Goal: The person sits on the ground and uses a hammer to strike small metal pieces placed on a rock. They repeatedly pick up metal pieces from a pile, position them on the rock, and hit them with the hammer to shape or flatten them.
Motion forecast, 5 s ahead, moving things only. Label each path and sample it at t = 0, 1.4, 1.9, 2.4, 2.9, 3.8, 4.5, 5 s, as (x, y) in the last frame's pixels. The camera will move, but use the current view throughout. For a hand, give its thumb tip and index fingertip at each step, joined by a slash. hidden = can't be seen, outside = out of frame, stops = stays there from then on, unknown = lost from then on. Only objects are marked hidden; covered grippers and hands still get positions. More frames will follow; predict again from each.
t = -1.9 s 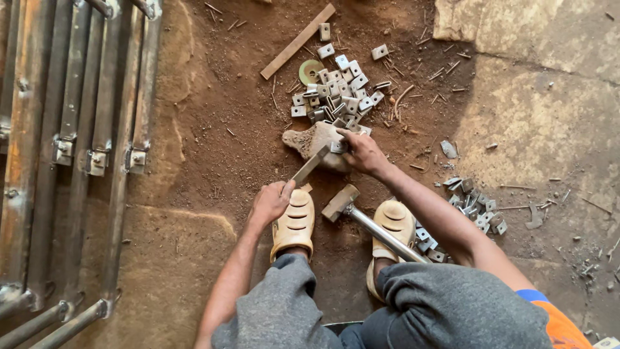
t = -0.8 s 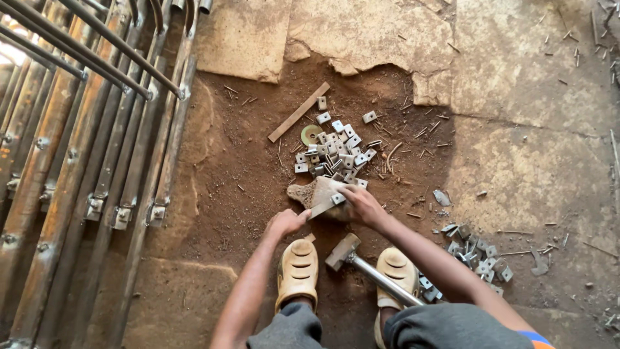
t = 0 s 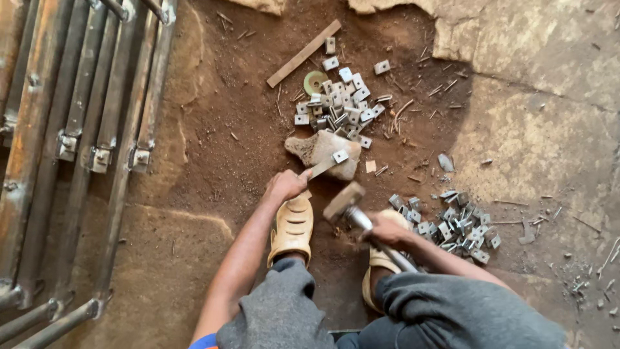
metal-handled sledge hammer: (360, 221) (365, 159) (407, 149) (421, 131) (376, 202) (365, 229) stops
flat steel bar: (320, 169) (322, 167) (324, 166) (324, 159) (323, 163) (328, 153) stops
left hand: (310, 169)/(294, 180) (315, 169)/(300, 179) (317, 166)/(301, 175) (315, 160)/(300, 170) (315, 166)/(304, 179) (316, 175)/(310, 174) stops
right hand: (363, 234)/(361, 221) (371, 179)/(377, 167) (385, 163)/(390, 154) (391, 154)/(409, 150) (373, 221)/(375, 201) (425, 218)/(429, 211) (423, 218)/(426, 212) (419, 203)/(410, 192)

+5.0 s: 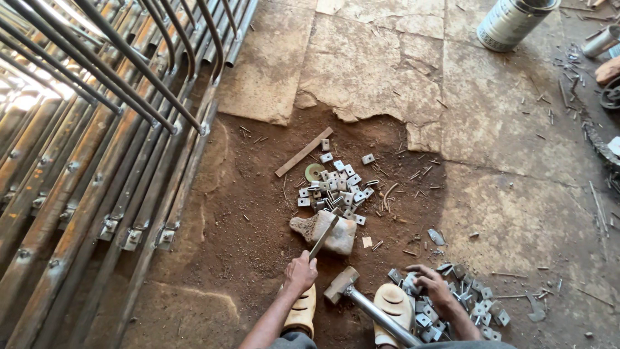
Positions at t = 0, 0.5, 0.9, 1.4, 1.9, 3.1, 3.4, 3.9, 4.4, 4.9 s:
metal-handled sledge hammer: (362, 302) (362, 302) (362, 302) (362, 302) (362, 302) (362, 302) (362, 302) (357, 300) (409, 195) (363, 198)
flat steel bar: (323, 238) (320, 237) (319, 236) (322, 233) (295, 247) (319, 258) (319, 259) (318, 257) (322, 255) (323, 257)
small folded metal bracket: hidden hidden (407, 282) (406, 269) (355, 237) (336, 246) stops
left hand: (315, 259)/(307, 259) (312, 258)/(304, 258) (311, 257)/(304, 258) (312, 252)/(306, 253) (277, 273)/(282, 272) (309, 260)/(297, 274) (309, 261)/(296, 273) (310, 259)/(297, 272) (315, 258)/(301, 270) (316, 259)/(304, 272)
right hand: (415, 280)/(406, 271) (410, 287)/(398, 279) (398, 289)/(393, 277) (396, 272)/(395, 263) (361, 237)/(351, 232) (336, 251)/(333, 241) (369, 299)/(367, 292) (369, 331)/(367, 327) (417, 216)/(422, 207) (377, 240)/(383, 221)

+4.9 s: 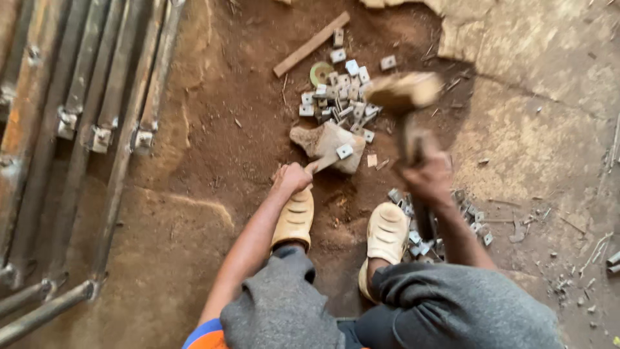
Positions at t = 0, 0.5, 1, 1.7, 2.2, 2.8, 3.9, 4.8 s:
metal-handled sledge hammer: (409, 124) (375, 161) (399, 146) (371, 158) (382, 164) (362, 221) stops
flat steel bar: (323, 163) (324, 163) (325, 161) (325, 160) (327, 164) (341, 146) (316, 163) (307, 166)
small folded metal bracket: (344, 151) (342, 153) (346, 150) (345, 150) (346, 154) (365, 125) hidden hidden
left hand: (316, 165)/(300, 175) (316, 163)/(304, 178) (318, 163)/(304, 174) (317, 163)/(302, 173) (318, 166)/(302, 176) (320, 168)/(315, 164) (301, 184)/(296, 190) (289, 182)/(285, 188)
right hand: (396, 163)/(409, 142) (375, 179)/(382, 159) (383, 173)/(387, 154) (377, 177)/(380, 161) (382, 187)/(382, 171) (367, 231)/(375, 224) (426, 213)/(425, 209) (349, 153)/(347, 147)

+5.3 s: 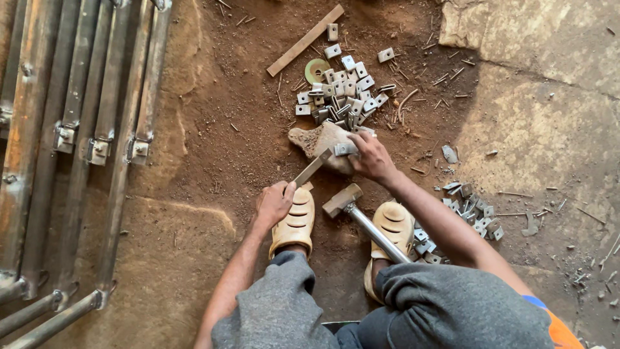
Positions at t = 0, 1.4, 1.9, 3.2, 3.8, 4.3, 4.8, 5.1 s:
metal-handled sledge hammer: (363, 220) (364, 212) (525, 154) (439, 117) (441, 120) (420, 120) (371, 191) (360, 216)
flat steel bar: (310, 170) (323, 156) (323, 159) (328, 157) (329, 160) (328, 156) (327, 159) (329, 136)
small folded metal bracket: (343, 148) (346, 143) (345, 146) (348, 144) (350, 149) (350, 142) (348, 146) (351, 108)
left hand: (294, 184)/(289, 193) (316, 159)/(298, 168) (315, 161)/(298, 170) (319, 157)/(303, 167) (320, 159)/(304, 169) (319, 156)/(304, 166) (316, 160)/(305, 173) (314, 159)/(308, 157)
right hand: (353, 154)/(351, 140) (363, 228)/(362, 223) (490, 160)/(493, 151) (405, 151)/(425, 130) (402, 154)/(420, 136) (397, 156)/(413, 139) (379, 212)/(379, 188) (367, 231)/(371, 220)

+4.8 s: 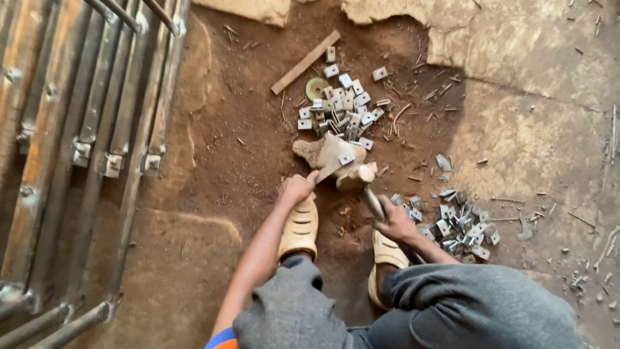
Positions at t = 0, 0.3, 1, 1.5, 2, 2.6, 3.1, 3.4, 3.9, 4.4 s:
metal-handled sledge hammer: (370, 199) (360, 224) (366, 233) stops
flat steel bar: (326, 171) (328, 149) (314, 187) (322, 182) stops
small folded metal bracket: (346, 158) (347, 123) hidden hidden hidden hidden hidden hidden hidden hidden
left hand: (317, 171)/(306, 185) (314, 171)/(309, 170) (331, 183)/(329, 166) (378, 196)/(381, 183) (372, 199)/(375, 185) (365, 196)/(371, 185) (364, 198)/(370, 185) (364, 198)/(370, 184) (374, 197)/(375, 186) (369, 196)/(372, 186)
right hand: (378, 220)/(377, 197) (368, 239)/(371, 229) (471, 172)/(402, 148) (467, 170)/(395, 150) (482, 172)/(401, 149) (482, 169)/(400, 147) (477, 168)/(397, 148) (474, 169)/(396, 148) (460, 171)/(388, 153) (463, 172)/(392, 153)

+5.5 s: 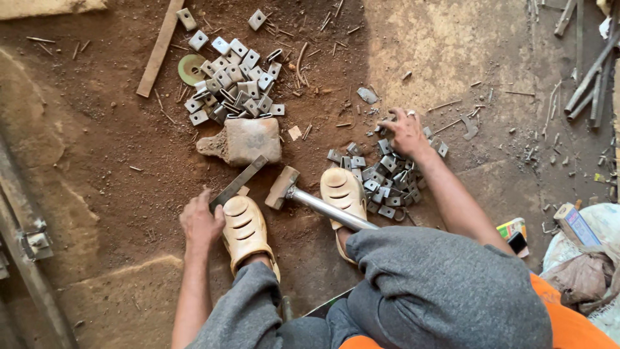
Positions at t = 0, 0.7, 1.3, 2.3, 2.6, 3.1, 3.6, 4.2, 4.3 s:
flat steel bar: (237, 183) (225, 183) (227, 179) (238, 169) (242, 169) (241, 163) stops
small folded metal bracket: hidden (319, 130) (262, 138) (257, 149) (260, 150) (260, 140) stops
left hand: (220, 205)/(208, 189) (211, 210)/(209, 212) (222, 199)/(216, 201) (228, 178)/(225, 192) (231, 176)/(224, 193) (233, 173)/(231, 186) (236, 174)/(237, 189) (235, 167)/(232, 185) (234, 168)/(232, 185)
right hand: (397, 131)/(382, 122) (324, 136)/(322, 132) (267, 143)/(258, 130) (260, 151)/(250, 144) (261, 156)/(251, 148) (316, 210)/(312, 189) (318, 205)/(316, 200) stops

